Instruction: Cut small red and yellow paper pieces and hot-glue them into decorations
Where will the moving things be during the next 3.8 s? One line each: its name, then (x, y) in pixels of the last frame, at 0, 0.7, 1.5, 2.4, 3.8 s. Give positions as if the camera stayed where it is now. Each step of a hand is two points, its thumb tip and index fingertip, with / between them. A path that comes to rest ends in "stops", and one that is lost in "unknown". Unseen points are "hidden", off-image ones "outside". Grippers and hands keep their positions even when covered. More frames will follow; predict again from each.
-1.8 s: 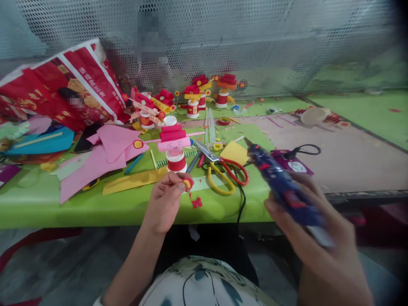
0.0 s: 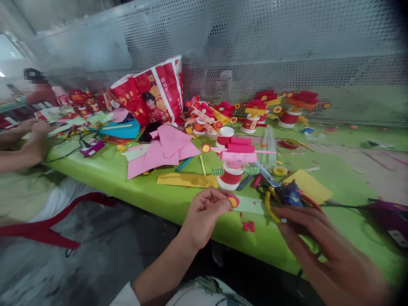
blue hot glue gun: (292, 199) (303, 212) stops
red and yellow paper disc: (233, 201) (243, 210) (242, 208) (240, 201) (231, 204)
left hand: (232, 202)/(227, 207) (241, 211)/(239, 216) (240, 209)/(242, 214) (239, 201)/(237, 205) (230, 204)/(227, 207)
right hand: (279, 225)/(272, 210) (240, 219)/(241, 208) (244, 210)/(242, 209) (244, 218)/(248, 190) (256, 227)/(258, 238)

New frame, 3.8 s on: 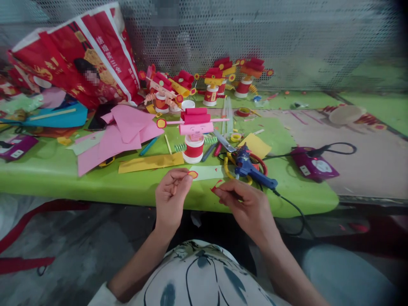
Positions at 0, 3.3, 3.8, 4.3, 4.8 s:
red and yellow paper disc: (193, 174) (212, 189) (210, 189) (209, 189) (205, 189)
small red paper scrap: (216, 187) hidden hidden (261, 225) hidden
left hand: (191, 174)/(189, 178) (211, 187)/(209, 194) (206, 189)/(206, 193) (205, 188)/(204, 193) (203, 189)/(203, 192)

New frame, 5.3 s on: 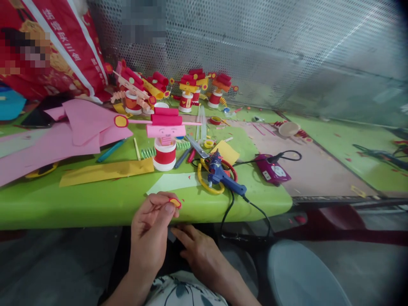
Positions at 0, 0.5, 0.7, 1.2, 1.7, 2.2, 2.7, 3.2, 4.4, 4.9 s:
red and yellow paper disc: (175, 202) (177, 202) (188, 209) (189, 208) (192, 202) (196, 188) (198, 183) (202, 182) (194, 181) (202, 184)
left hand: (173, 202)/(171, 207) (174, 203)/(175, 205) (184, 210)/(184, 213) (185, 211)/(187, 214) (187, 202)/(188, 208) (192, 190)/(192, 192) (198, 183)/(194, 187) (201, 183)/(198, 186) (190, 182)/(189, 183) (200, 182)/(199, 186)
right hand: (184, 250)/(171, 233) (195, 234)/(192, 232) (195, 216)/(194, 208) (193, 208)/(192, 215) (198, 201)/(197, 214) (202, 187)/(199, 194) (205, 181)/(202, 187) (210, 179)/(206, 186) (225, 182)/(225, 169) (224, 179)/(224, 161)

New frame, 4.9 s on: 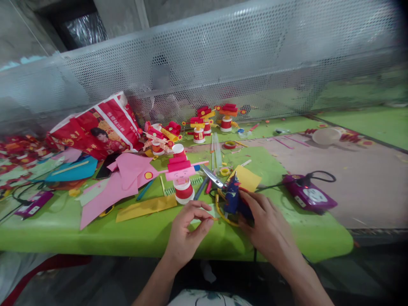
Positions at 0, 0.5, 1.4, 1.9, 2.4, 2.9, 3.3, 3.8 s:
blue hot glue gun: (234, 198) (257, 199) (238, 181) (236, 179) (233, 178) stops
red and yellow paper disc: (214, 219) (190, 156) (206, 146) stops
left hand: (211, 218)/(211, 221) (184, 155)/(187, 157) (209, 150)/(205, 147) (209, 150)/(205, 146) (208, 149)/(206, 147) stops
right hand: (243, 211)/(239, 191) (256, 209)/(253, 191) (228, 188)/(230, 199) (224, 185)/(228, 198) (223, 182)/(227, 196) (222, 183)/(223, 190) stops

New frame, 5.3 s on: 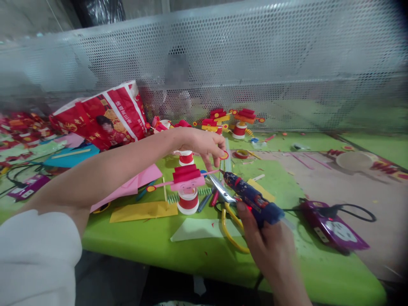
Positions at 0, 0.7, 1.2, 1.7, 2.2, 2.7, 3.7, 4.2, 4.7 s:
blue hot glue gun: (254, 200) (248, 233) (236, 230) (247, 246) stops
red and yellow paper disc: (224, 156) (220, 154) (221, 165) (238, 172) (240, 173) (227, 171) (219, 172) stops
left hand: (228, 160)/(226, 157) (223, 159)/(220, 156) (222, 169)/(217, 166) (241, 173)/(238, 170) (227, 208)/(226, 200) (217, 176)/(212, 172) (212, 173)/(214, 175) (224, 179)/(217, 177) (224, 177)/(215, 177)
right hand: (239, 202)/(239, 210) (262, 247)/(250, 222) (253, 243)/(242, 221) (239, 171)/(241, 174) (239, 172)/(243, 177) (226, 171)/(232, 173) (217, 169)/(224, 172) stops

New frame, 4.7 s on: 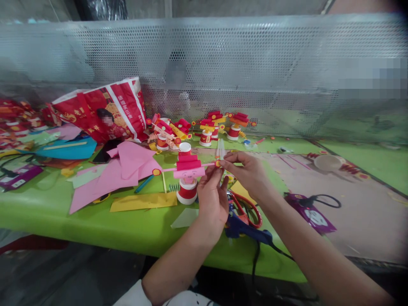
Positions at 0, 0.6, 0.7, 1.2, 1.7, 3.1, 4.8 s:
red and yellow paper disc: (218, 163) (219, 163) (218, 164) (218, 164) (219, 165) (220, 167) (233, 177)
left hand: (223, 168)/(215, 168) (224, 167)/(215, 169) (222, 167)/(214, 168) (215, 164)/(213, 166) stops

